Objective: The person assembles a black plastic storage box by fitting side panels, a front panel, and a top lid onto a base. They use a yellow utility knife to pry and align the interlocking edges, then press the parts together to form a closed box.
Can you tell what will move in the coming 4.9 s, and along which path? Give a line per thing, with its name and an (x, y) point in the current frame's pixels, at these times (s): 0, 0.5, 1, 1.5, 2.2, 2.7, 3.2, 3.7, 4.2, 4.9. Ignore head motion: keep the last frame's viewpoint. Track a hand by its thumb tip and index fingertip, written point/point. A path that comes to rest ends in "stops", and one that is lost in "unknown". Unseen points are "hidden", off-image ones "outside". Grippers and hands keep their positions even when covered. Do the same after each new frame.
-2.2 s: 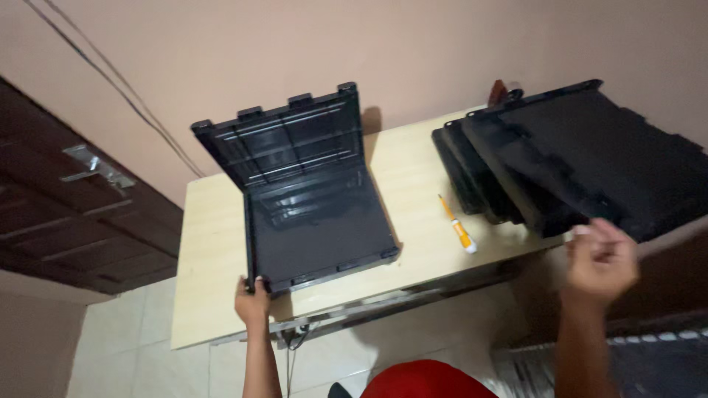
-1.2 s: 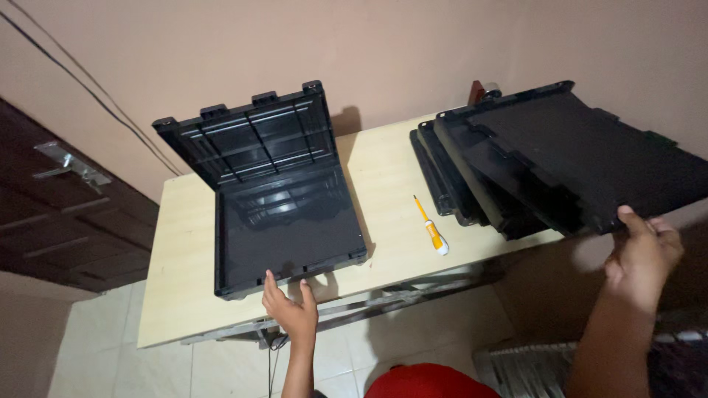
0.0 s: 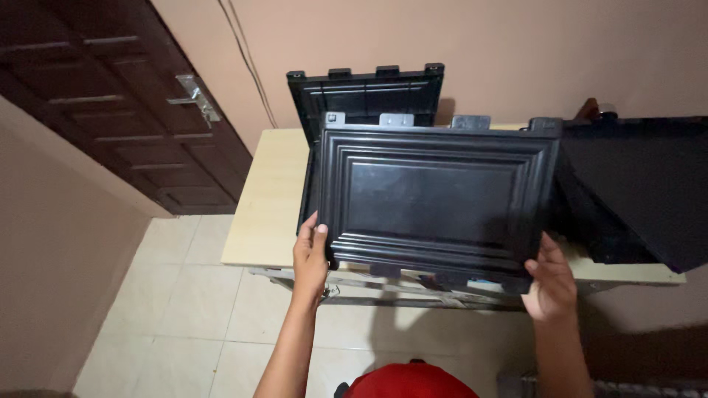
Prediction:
black plastic panel with tabs: (434, 202) (388, 219) (395, 244) (389, 241) (349, 236) (346, 240) (346, 240) (355, 226) (360, 197) (380, 202)
left hand: (322, 227)/(321, 213) (291, 251)/(296, 242) (274, 191)/(281, 182) (277, 185)/(279, 176) (402, 196)/(381, 154) (436, 169)/(434, 162) (407, 154)/(406, 151) (327, 119)/(331, 118) (265, 134)/(282, 132) (263, 226)/(277, 211)
right hand: (529, 264)/(534, 231) (488, 243)/(484, 236) (490, 252)/(486, 252) (488, 253)/(481, 261) (448, 258)/(444, 275) (438, 266)/(438, 286) (442, 245)/(445, 261) (470, 233)/(448, 230) (464, 257)/(438, 254) (453, 258)/(442, 246)

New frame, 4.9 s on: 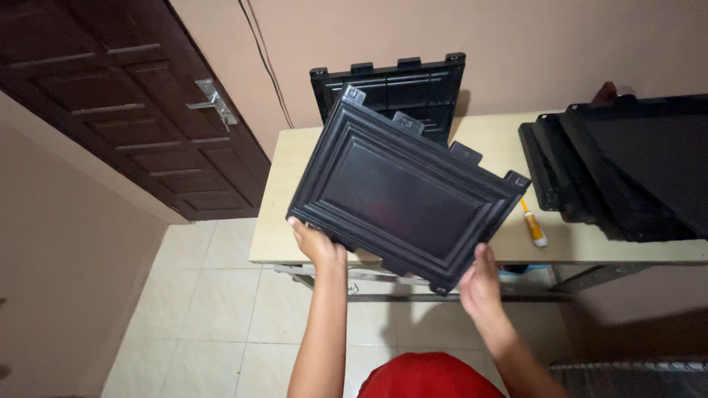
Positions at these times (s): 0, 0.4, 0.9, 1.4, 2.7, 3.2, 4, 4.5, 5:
black plastic panel with tabs: (405, 192) (421, 207) (427, 211) (420, 221) (406, 234) (406, 204) (404, 183) (407, 188) (400, 204)
left hand: (291, 221)/(303, 206) (306, 237)/(318, 232) (313, 173)/(316, 168) (313, 159)/(318, 157) (306, 171)/(310, 166) (297, 168)/(300, 166) (305, 231)/(285, 174) (313, 215)/(322, 203) (304, 220)/(320, 216)
right hand: (482, 244)/(469, 233) (520, 221)/(511, 216) (525, 212)/(515, 206) (519, 215)/(510, 211) (501, 155)/(496, 152) (551, 159)/(532, 161) (524, 206)/(507, 186) (504, 244)/(504, 196) (501, 225)/(488, 218)

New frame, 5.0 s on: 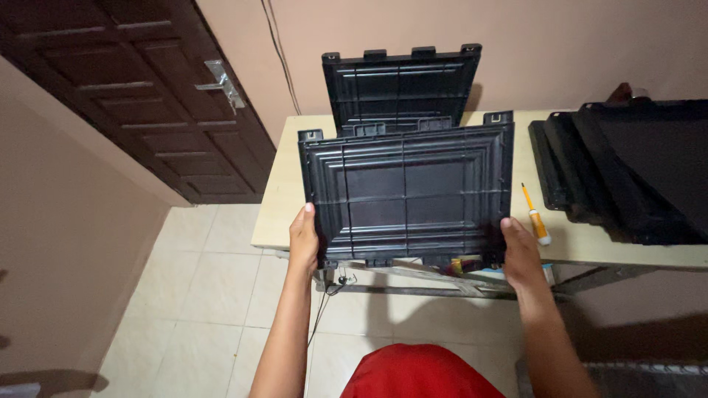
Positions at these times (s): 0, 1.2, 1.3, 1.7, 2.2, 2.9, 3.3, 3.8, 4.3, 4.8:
black plastic panel with tabs: (406, 195) (442, 169) (442, 168) (424, 157) (401, 149) (418, 161) (392, 170) (374, 194) (372, 197) (396, 244)
left hand: (309, 206)/(325, 203) (328, 220)/(336, 220) (326, 220)/(335, 221) (371, 233)/(376, 224) (446, 255)/(442, 244) (452, 262)/(408, 216) (428, 249)/(416, 229) (322, 242)/(321, 223) (309, 246)/(313, 232) (320, 267)/(328, 247)
right hand: (506, 220)/(493, 213) (533, 221)/(519, 212) (532, 224)/(521, 214) (513, 217)/(499, 210) (484, 214)/(468, 209) (466, 241)/(469, 236) (407, 274)/(430, 253) (461, 250)/(475, 224) (485, 223)/(502, 204) (497, 258)/(490, 251)

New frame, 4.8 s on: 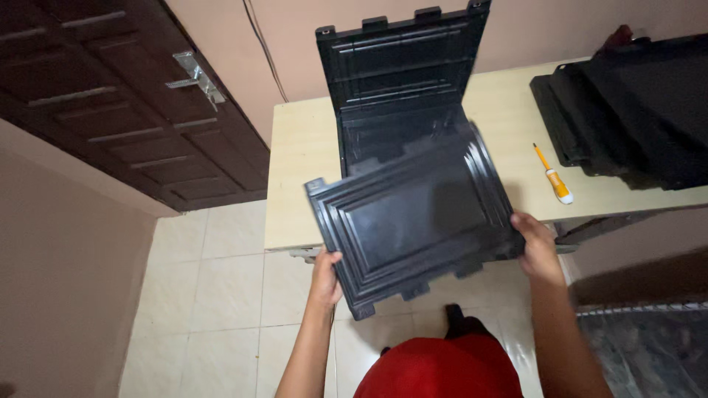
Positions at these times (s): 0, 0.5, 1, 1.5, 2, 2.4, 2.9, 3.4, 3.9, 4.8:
black plastic panel with tabs: (414, 219) (417, 153) (418, 154) (422, 168) (420, 172) (417, 164) (423, 165) (418, 165) (409, 169) (404, 171)
left hand: (340, 254)/(344, 232) (333, 177)/(330, 157) (337, 181)/(335, 157) (340, 194)/(340, 171) (341, 194)/(340, 174) (342, 207)/(337, 191) (344, 208)/(338, 199) (341, 208)/(334, 199) (333, 209)/(329, 198) (333, 212)/(328, 198)
right hand: (517, 218)/(507, 212) (503, 179)/(504, 168) (498, 165)/(502, 158) (503, 181)/(503, 169) (501, 183)/(504, 173) (492, 189)/(500, 182) (495, 188)/(503, 185) (494, 192)/(491, 170) (487, 193)/(484, 171) (552, 198)/(557, 188)

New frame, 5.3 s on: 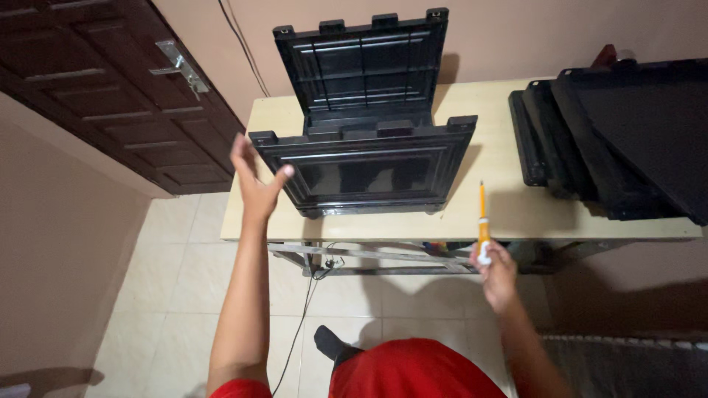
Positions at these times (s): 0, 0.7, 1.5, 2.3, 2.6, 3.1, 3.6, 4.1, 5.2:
yellow and white screwdriver: (483, 226) (446, 247) (440, 237) (439, 242) (437, 243) (445, 242) (444, 241) (445, 241) (451, 252)
left hand: (295, 169)/(246, 134) (393, 159)/(381, 118) (392, 152)/(377, 125) stops
right hand: (489, 246)/(484, 239) (448, 272)/(450, 261) (438, 261)/(446, 252) (436, 262)/(443, 254) (433, 266)/(441, 261) (446, 261)/(446, 263) (448, 261)/(445, 262) (458, 254)/(442, 258) (464, 268)/(452, 276)

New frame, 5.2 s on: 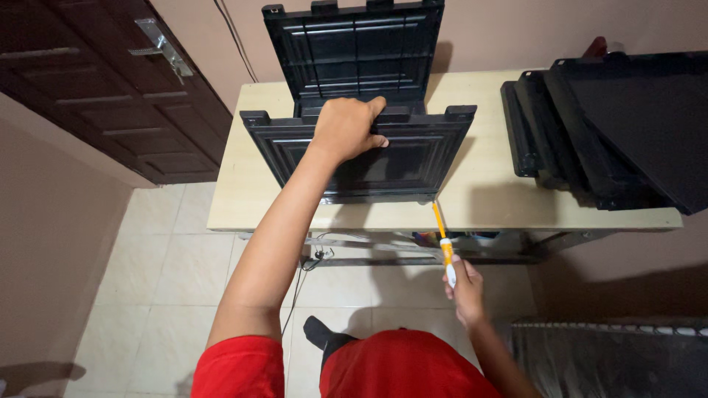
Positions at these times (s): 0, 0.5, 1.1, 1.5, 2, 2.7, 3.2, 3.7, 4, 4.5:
yellow and white screwdriver: (445, 243) (444, 247) (388, 243) (339, 237) (331, 236) (322, 238) (321, 235) (322, 236) (325, 237) (326, 263)
left hand: (387, 145)/(374, 115) (389, 146)/(376, 117) (322, 131)/(316, 71) (299, 149)/(300, 116) (304, 148)/(306, 117) stops
right hand: (457, 259)/(445, 268) (454, 261)/(447, 270) (398, 258)/(393, 265) (345, 247)/(343, 255) (331, 250)/(335, 257) (329, 245)/(320, 251) (329, 243)/(314, 251) (330, 242)/(320, 248) (331, 244)/(319, 250) (336, 272)/(322, 281)

